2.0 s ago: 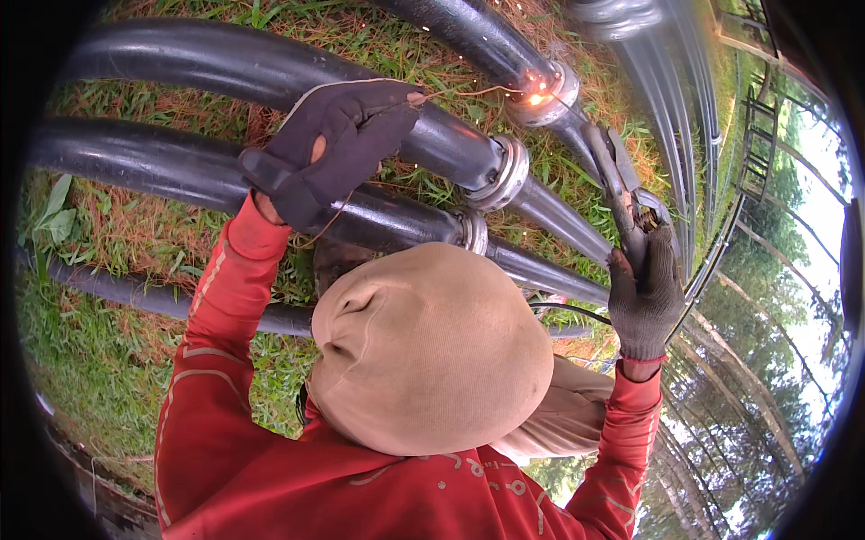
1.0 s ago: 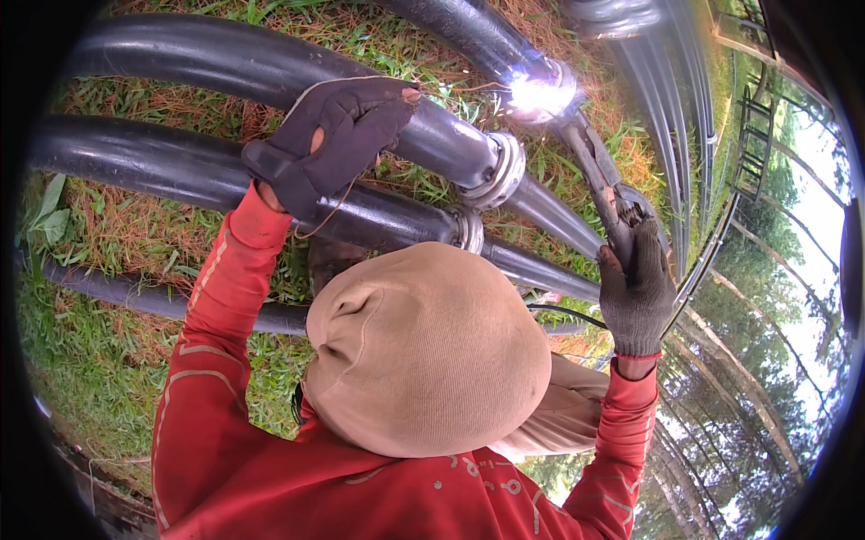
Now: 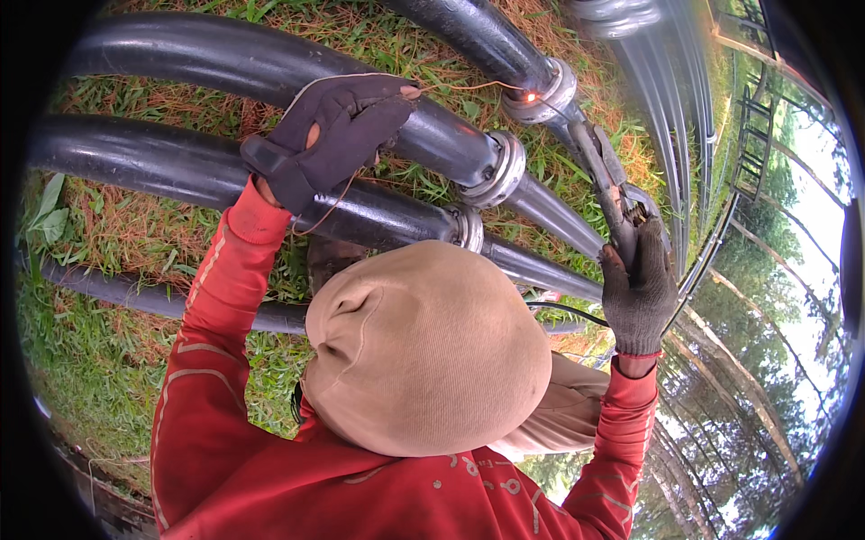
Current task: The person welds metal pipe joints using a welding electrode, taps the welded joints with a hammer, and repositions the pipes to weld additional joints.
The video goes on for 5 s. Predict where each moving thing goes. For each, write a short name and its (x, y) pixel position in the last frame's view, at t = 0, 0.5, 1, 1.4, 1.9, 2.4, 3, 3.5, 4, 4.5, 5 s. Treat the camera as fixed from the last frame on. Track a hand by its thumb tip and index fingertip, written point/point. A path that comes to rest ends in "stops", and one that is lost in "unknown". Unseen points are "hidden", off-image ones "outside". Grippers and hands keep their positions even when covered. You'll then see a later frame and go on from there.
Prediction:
welding electrode holder: (611, 192) (611, 191) (608, 188) (643, 199) (705, 291) (722, 267) (713, 224) (693, 116) (678, 80) (663, 67) (666, 80)
thin copper-colored wire: (422, 90) (420, 90) (418, 88) (414, 89) outside (781, 243) hidden hidden hidden hidden hidden
left hand: (403, 111)/(415, 94) (399, 106)/(415, 91) (400, 106)/(415, 90) (394, 106)/(410, 90) (296, 17)/(314, 7) (834, 227)/(813, 208) (703, 223)/(693, 198) (738, 123)/(706, 91) (716, 82)/(681, 71) (703, 71)/(668, 57) (701, 90)/(671, 60)
right hand: (611, 251)/(640, 221) (611, 248)/(641, 219) (609, 246)/(635, 217) (634, 260)/(668, 233) (677, 329)/(701, 320) (695, 303)/(714, 282) (682, 289)/(709, 241) (579, 343)/(576, 337) (510, 297)/(510, 306) (514, 279)/(509, 291) (504, 272)/(502, 284)

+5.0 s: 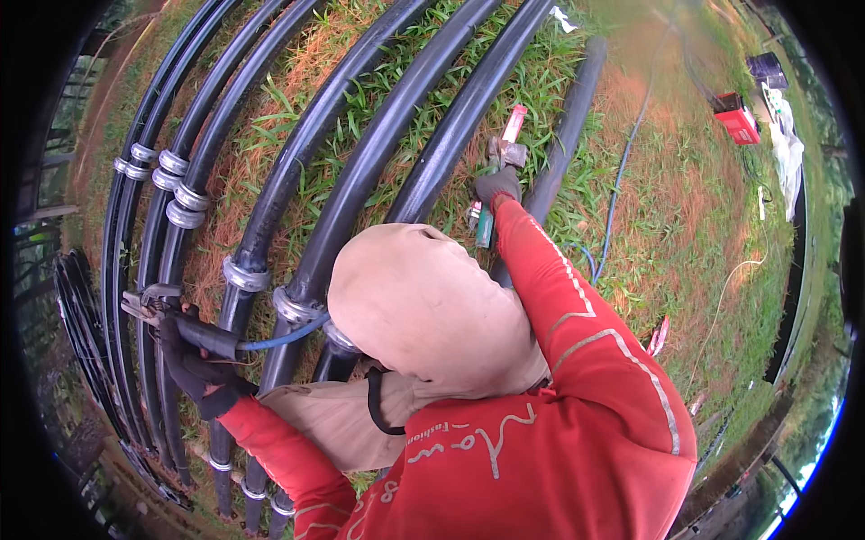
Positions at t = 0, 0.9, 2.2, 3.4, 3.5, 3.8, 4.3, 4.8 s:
welding electrode holder: (176, 320) (175, 320) (192, 342) (198, 536) outside outside hidden outside
green-handled hammer: (495, 192) (588, 217) (546, 187) (619, 516) (604, 533) outside outside outside
pink electrode box: (503, 148) (593, 175) (525, 165) (591, 456) (583, 468) (591, 505) (589, 516) outside
left hand: (164, 332)/(167, 308) (160, 328)/(167, 307) (185, 346)/(198, 331) outside/(206, 538) outside outside unknown
right hand: (477, 183)/(501, 178) (578, 193)/(574, 193) (535, 170)/(540, 167) (612, 485)/(638, 447) (606, 492)/(629, 457) (602, 519)/(625, 490) (610, 524)/(629, 499) outside

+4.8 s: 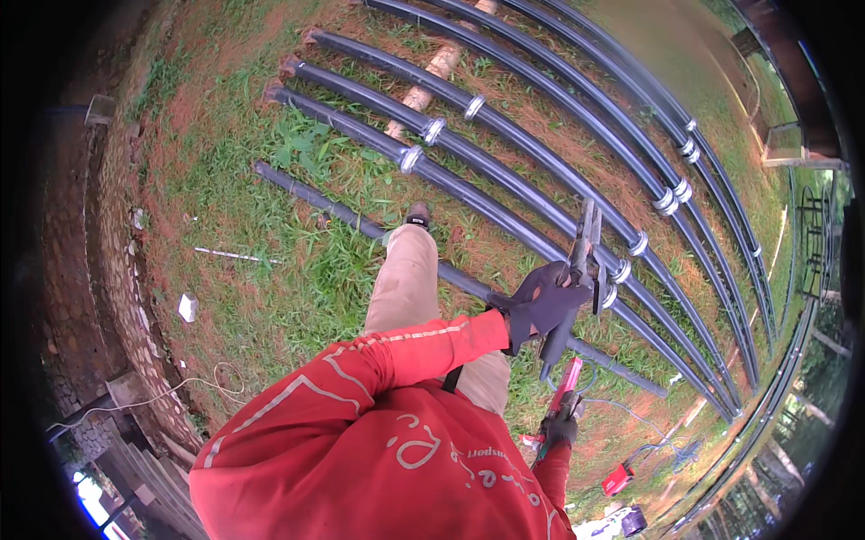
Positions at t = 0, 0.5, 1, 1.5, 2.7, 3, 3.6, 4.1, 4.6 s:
welding electrode holder: (581, 270) (499, 117) (471, 104) (517, 141) (406, 84) (427, 86) (429, 105) (442, 115) (464, 121)
thin copper-colored wire: hidden hidden hidden hidden hidden (411, 82) (413, 92) (430, 105) hidden
green-handled hammer: (565, 414) (549, 386) (527, 341) (530, 355) (468, 303) (480, 267) (476, 259) (476, 244) (476, 244)
pink electrode box: (564, 389) (541, 343) (513, 310) (520, 323) (460, 268) (469, 241) (468, 243) (465, 232) (465, 232)
left hand: (588, 293)/(580, 290) (509, 139)/(506, 142) (485, 123)/(469, 131) (517, 164)/(511, 163) (409, 96)/(410, 95) (428, 89)/(428, 90) (428, 100)/(435, 97) (443, 117)/(446, 117) (447, 136)/(454, 132)
right hand: (561, 405)/(557, 419) (536, 386)/(551, 393) (516, 343)/(526, 353) (514, 352)/(526, 349) (453, 316)/(473, 316) (468, 281)/(486, 284) (462, 271)/(476, 272) (489, 258)/(504, 258) (437, 163)/(452, 143)

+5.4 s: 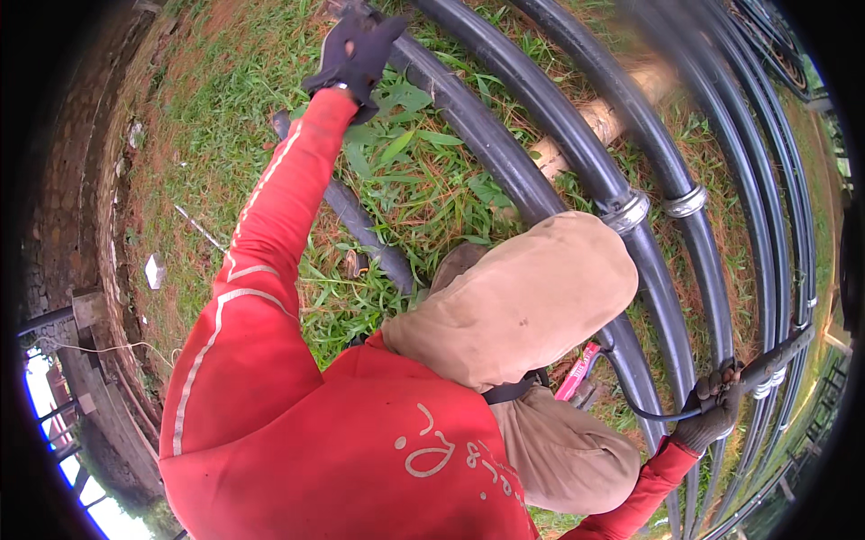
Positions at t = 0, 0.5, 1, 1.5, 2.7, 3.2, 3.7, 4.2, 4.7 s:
welding electrode holder: (750, 374) (750, 371) (754, 363) (759, 349) (668, 359) (664, 361) (667, 354) stops
left hand: (406, 24)/(394, 31) (378, 194)/(361, 197) (288, 141)/(282, 150) (205, 181)/(211, 191) (587, 121)/(579, 114) (589, 128)/(584, 122) (589, 123)/(583, 115) (568, 111)/(558, 94) (662, 164)/(679, 114)
right hand: (740, 375)/(736, 369) (740, 371)/(734, 368) (743, 363)/(738, 357) (744, 348)/(739, 345) (652, 359)/(655, 349) (650, 367)/(653, 354) (646, 362)/(650, 352) stops

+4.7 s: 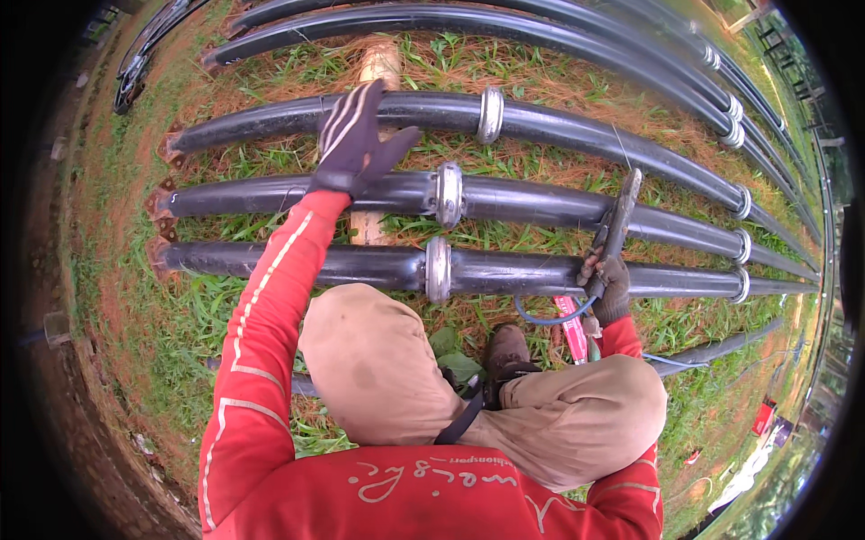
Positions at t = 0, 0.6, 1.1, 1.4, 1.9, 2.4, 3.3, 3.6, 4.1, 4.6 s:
thin copper-colored wire: (308, 167) (301, 190) hidden hidden hidden hidden hidden hidden hidden hidden
silver ring collar: (491, 115) (485, 115) (449, 114) (445, 113) (439, 112) (445, 115) stops
long black metal pipe: (622, 146) (622, 146) (622, 146) (622, 146) (622, 146) (582, 134) (589, 143) stops
left hand: (411, 136)/(378, 84) (481, 139)/(498, 91) (447, 136)/(456, 78) (434, 140)/(450, 82) (425, 135)/(443, 81) (392, 136)/(406, 111) (389, 148)/(405, 107) (423, 153)/(443, 83) (438, 152)/(449, 88) (441, 152)/(451, 89)

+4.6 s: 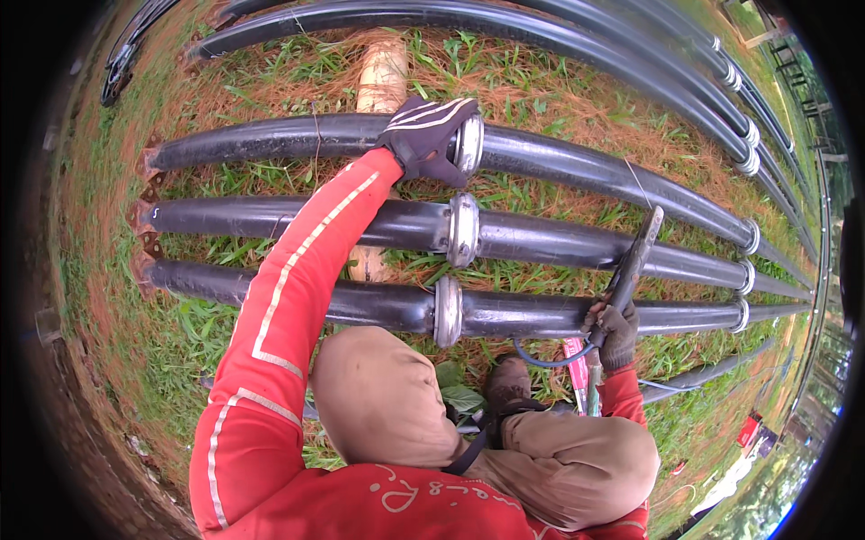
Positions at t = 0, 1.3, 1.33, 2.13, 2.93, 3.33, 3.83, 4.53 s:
welding electrode holder: (626, 277) (564, 226) (563, 226) (559, 227) (557, 226) (573, 227) (560, 228) (555, 229)
right hand: (605, 310)/(605, 299) (561, 295)/(582, 259) (560, 294)/(582, 257) (556, 292)/(580, 257) (554, 291)/(578, 254) (565, 285)/(575, 253) (553, 291)/(571, 259) (548, 292)/(568, 260)

